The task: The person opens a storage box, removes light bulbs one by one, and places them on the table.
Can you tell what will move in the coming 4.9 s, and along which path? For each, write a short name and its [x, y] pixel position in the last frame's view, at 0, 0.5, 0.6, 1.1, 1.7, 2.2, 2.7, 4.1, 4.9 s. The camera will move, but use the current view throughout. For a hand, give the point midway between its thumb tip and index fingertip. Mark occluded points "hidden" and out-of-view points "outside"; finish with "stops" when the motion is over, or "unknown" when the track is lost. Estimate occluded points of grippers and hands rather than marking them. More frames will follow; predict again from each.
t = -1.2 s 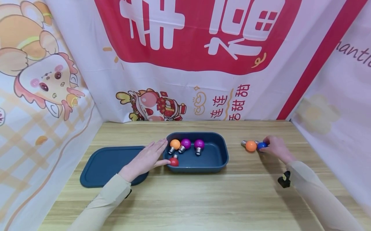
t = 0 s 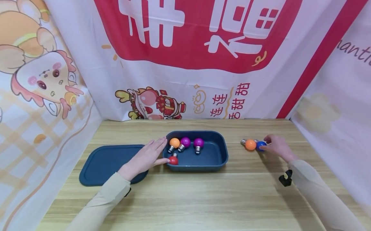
right hand: [259, 144] [257, 140] [256, 139] [247, 135] [229, 133] [215, 135] [203, 139] [198, 144] [196, 146]

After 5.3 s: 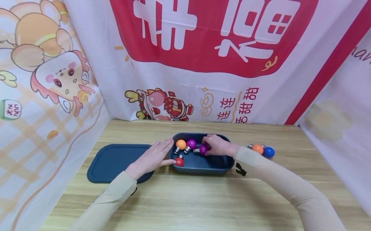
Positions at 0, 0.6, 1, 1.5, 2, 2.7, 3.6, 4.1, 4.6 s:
purple light bulb: [203, 150] [204, 149] [208, 146] [221, 139] [236, 137] [257, 139] [275, 143] [281, 146] [281, 150]
right hand: [201, 149] [200, 149] [205, 146] [219, 140] [232, 137] [254, 140] [271, 143] [276, 146] [277, 151]

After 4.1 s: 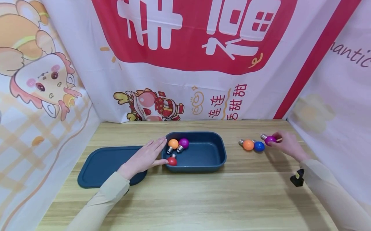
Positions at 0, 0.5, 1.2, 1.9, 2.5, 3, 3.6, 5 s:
purple light bulb: [270, 140] [270, 144] [269, 146] stops
right hand: [265, 140] [266, 144] [266, 146] [266, 146] [267, 144] [267, 141] [257, 136] [227, 137]

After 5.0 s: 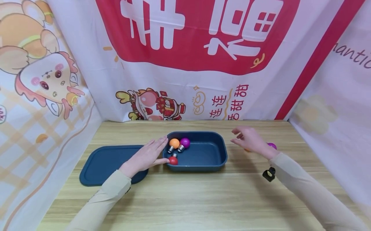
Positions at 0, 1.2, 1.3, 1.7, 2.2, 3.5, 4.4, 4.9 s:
right hand: [228, 137] [204, 142] [202, 142] [195, 142] [190, 142] [181, 142] [182, 145] [184, 149]

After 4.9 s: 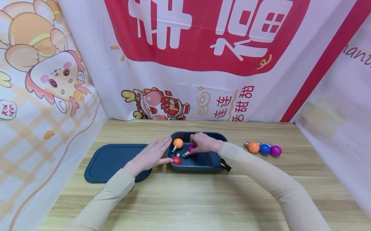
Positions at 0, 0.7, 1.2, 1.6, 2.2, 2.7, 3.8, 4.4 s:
purple light bulb: [191, 150] [189, 153] [189, 153] [196, 151] [208, 147] [221, 142] [255, 133] [271, 136]
right hand: [188, 149] [188, 153] [185, 154] [193, 152] [205, 147] [218, 142] [251, 134] [265, 137]

